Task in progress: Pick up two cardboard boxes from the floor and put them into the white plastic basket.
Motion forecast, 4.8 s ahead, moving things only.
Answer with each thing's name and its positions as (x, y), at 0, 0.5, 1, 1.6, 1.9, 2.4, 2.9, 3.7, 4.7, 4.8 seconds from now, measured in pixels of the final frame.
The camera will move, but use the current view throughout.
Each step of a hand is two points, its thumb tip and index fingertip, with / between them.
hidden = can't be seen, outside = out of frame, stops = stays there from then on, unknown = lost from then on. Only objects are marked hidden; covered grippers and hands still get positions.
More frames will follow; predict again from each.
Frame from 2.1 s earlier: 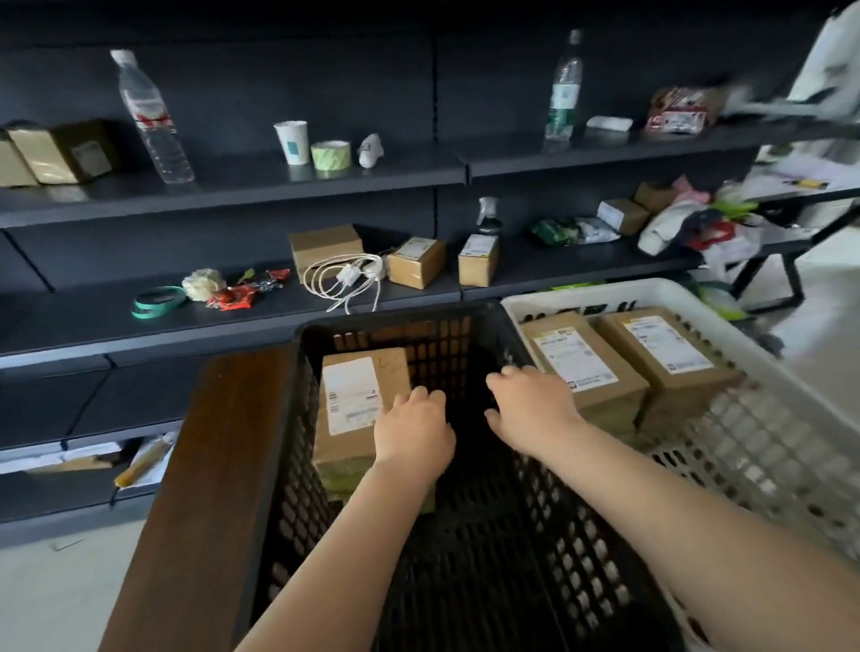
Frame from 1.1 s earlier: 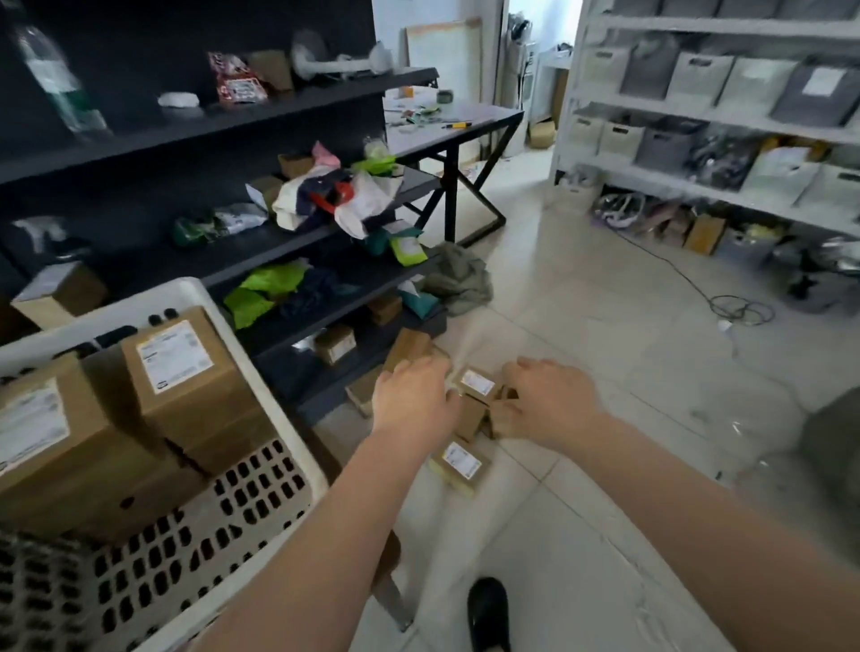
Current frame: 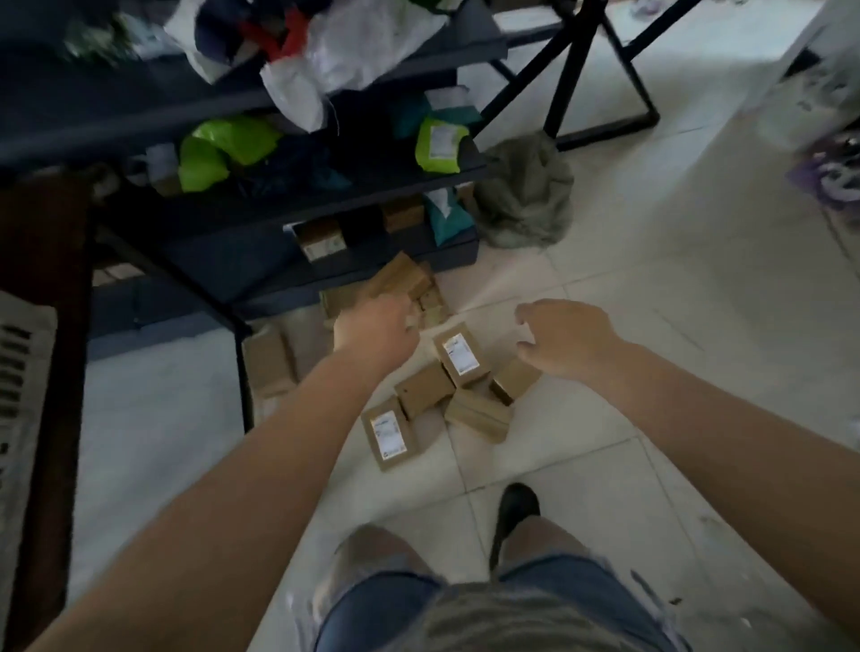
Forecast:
taped cardboard box with shipping label: (478, 414) (478, 414) (467, 412) (418, 401) (405, 404) (416, 408) (412, 407) (412, 407) hidden hidden
cardboard box with large shipping label: (390, 434) (390, 434) (390, 434) (390, 434) (390, 434) (390, 434) (370, 438) (376, 442) (414, 393) (414, 393)
left hand: (406, 318)/(405, 312) (423, 382)/(419, 380) (458, 432)/(461, 421) (424, 418)/(416, 400) (409, 414)/(396, 400) (401, 424)/(400, 411) (370, 453)/(359, 439) (375, 453)/(359, 446) (392, 424)/(389, 419) (395, 432)/(394, 428)
right hand: (513, 333)/(514, 311) (476, 368)/(474, 360) (485, 430)/(465, 399) (426, 418)/(435, 394) (416, 412)/(420, 403) (408, 439)/(406, 423) (385, 447)/(376, 434) (387, 451)/(393, 441) (443, 392)/(440, 392) (444, 400)/(434, 402)

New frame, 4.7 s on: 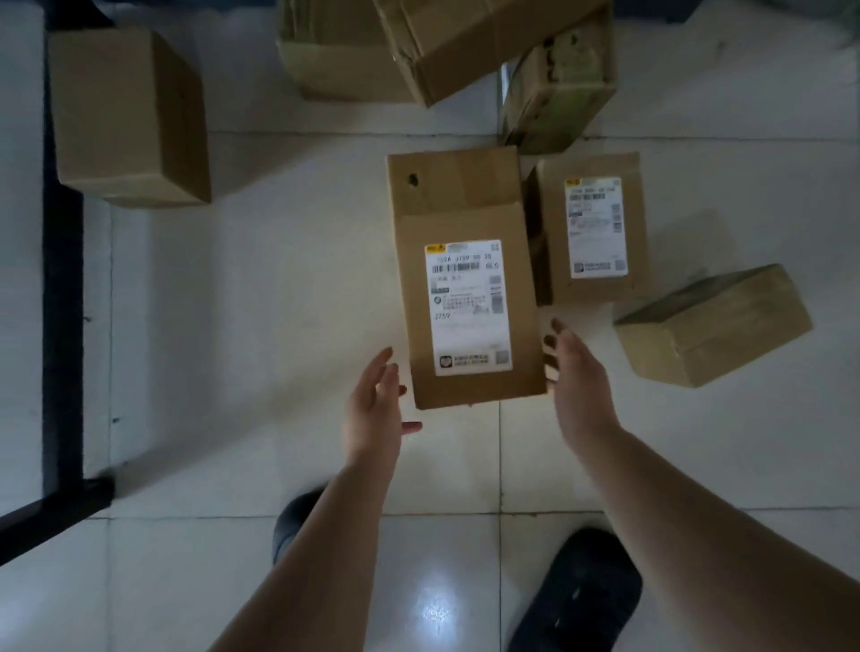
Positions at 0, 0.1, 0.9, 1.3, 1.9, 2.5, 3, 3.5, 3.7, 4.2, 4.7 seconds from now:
left hand: (388, 367)/(385, 346) (391, 381)/(392, 365) unknown
right hand: (555, 329)/(539, 320) (540, 341)/(512, 340) unknown

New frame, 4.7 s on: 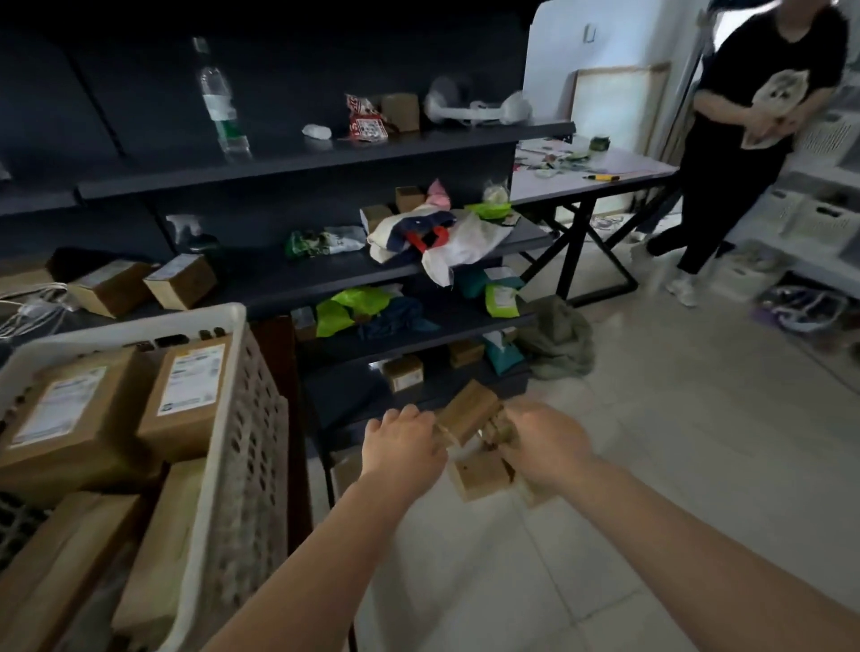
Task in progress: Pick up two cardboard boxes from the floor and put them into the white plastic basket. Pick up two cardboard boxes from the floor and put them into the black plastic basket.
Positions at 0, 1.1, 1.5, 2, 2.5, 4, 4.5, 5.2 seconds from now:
long taped cardboard box with red-marked label: (468, 411) (468, 411) (463, 410) (449, 402) (443, 439) (394, 517) stops
printed cardboard box with QR code: (499, 429) (499, 429) (499, 429) (499, 429) (499, 429) (467, 424) stops
left hand: (440, 438)/(434, 415) (465, 398)/(460, 394) (462, 420)/(452, 414) (435, 407)/(442, 408) (445, 438)/(438, 438) (457, 444)/(460, 432) (468, 456)/(463, 443) (465, 467)/(450, 467)
right hand: (498, 436)/(501, 430) (479, 386)/(483, 381) (479, 402)/(488, 401) (454, 412)/(465, 386) (462, 459)/(453, 442) (482, 438)/(487, 427) (486, 451)/(493, 443) (489, 471)/(500, 455)

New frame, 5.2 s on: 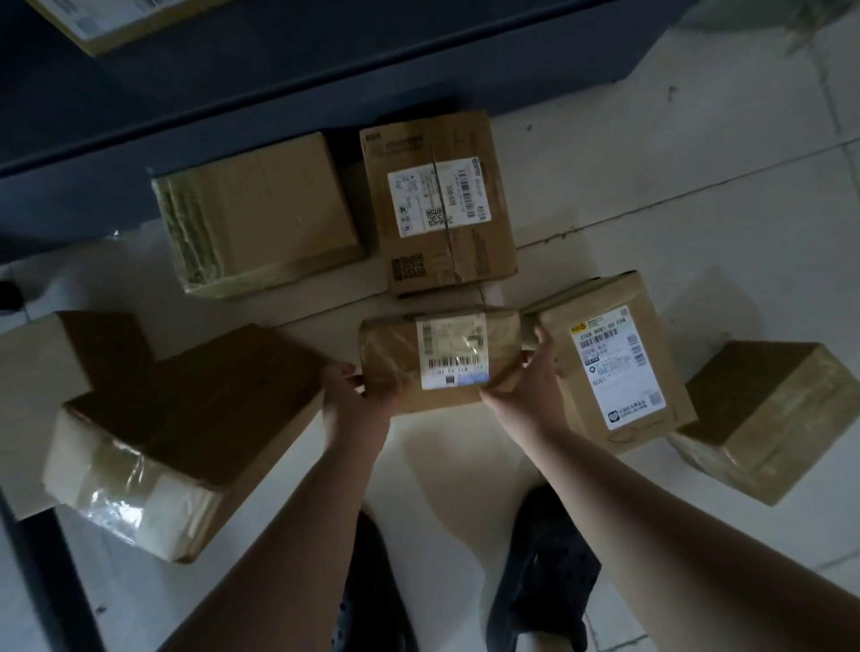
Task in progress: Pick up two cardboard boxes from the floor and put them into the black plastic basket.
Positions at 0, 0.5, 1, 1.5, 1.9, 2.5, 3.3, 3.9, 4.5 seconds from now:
printed cardboard box with QR code: (438, 204) (438, 204) (438, 204) (438, 204) (438, 204) (447, 267) hidden hidden hidden
cardboard box with hole, marked 1-A: (441, 358) (421, 367) (409, 380) (441, 124) (454, 138) (411, 140) hidden hidden hidden
left hand: (404, 376)/(357, 360) (360, 373)/(357, 388) (373, 404)/(349, 368) (407, 192)/(349, 99) (402, 253)/(418, 246) (367, 251)/(368, 249) unknown
right hand: (481, 382)/(526, 323) (473, 339)/(497, 316) (464, 379)/(490, 365) (493, 247)/(530, 233) (533, 215)/(510, 216) (503, 204)/(488, 205) unknown

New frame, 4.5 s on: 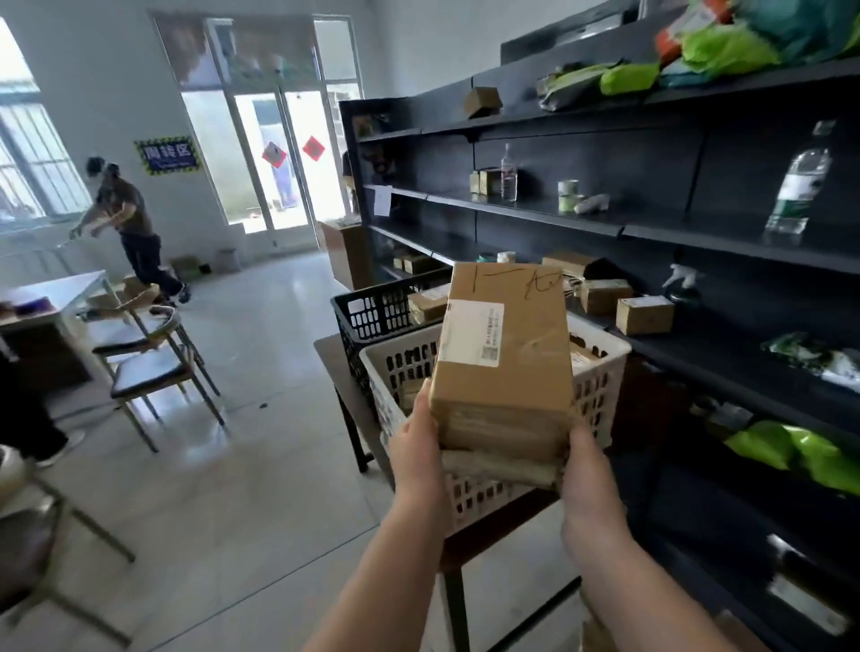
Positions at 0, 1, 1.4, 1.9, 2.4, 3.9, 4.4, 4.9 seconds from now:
printed cardboard box with QR code: (497, 467) (337, 310) (332, 295) (390, 295) (419, 298) hidden hidden hidden
cardboard box with hole, marked 1-A: (504, 352) (338, 247) (341, 242) (408, 249) (439, 258) hidden hidden hidden
left hand: (433, 383)/(453, 402) (299, 263)/(315, 278) (310, 251)/(326, 263) (384, 250)/(390, 260) (412, 253)/(423, 270) (426, 460)/(450, 464) (703, 631)/(735, 641) outside
right hand: (566, 405)/(547, 396) (370, 272)/(350, 273) (361, 267)/(347, 266) (417, 273)/(414, 269) (443, 276)/(450, 286) (416, 487)/(444, 496) outside outside

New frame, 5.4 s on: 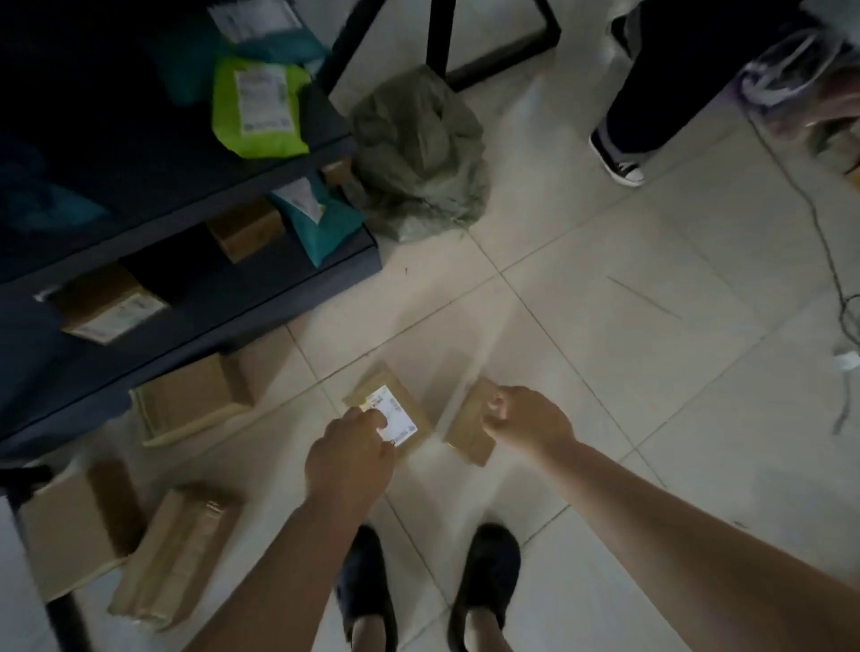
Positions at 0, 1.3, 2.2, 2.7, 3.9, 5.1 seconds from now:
cardboard box with shipping label and scribble: (390, 413) (390, 413) (390, 413) (390, 413) (356, 378) hidden
cardboard box marked 1-B: (474, 421) (431, 397) (435, 400) (375, 394) (332, 297) hidden
left hand: (387, 432)/(385, 412) (391, 440)/(396, 407) (422, 437)/(404, 413) (354, 425)/(335, 406) (295, 377)/(304, 367) unknown
right hand: (485, 411)/(485, 399) (425, 427)/(418, 408) (424, 422)/(455, 410) (368, 427)/(386, 403) (390, 336)/(369, 330) unknown

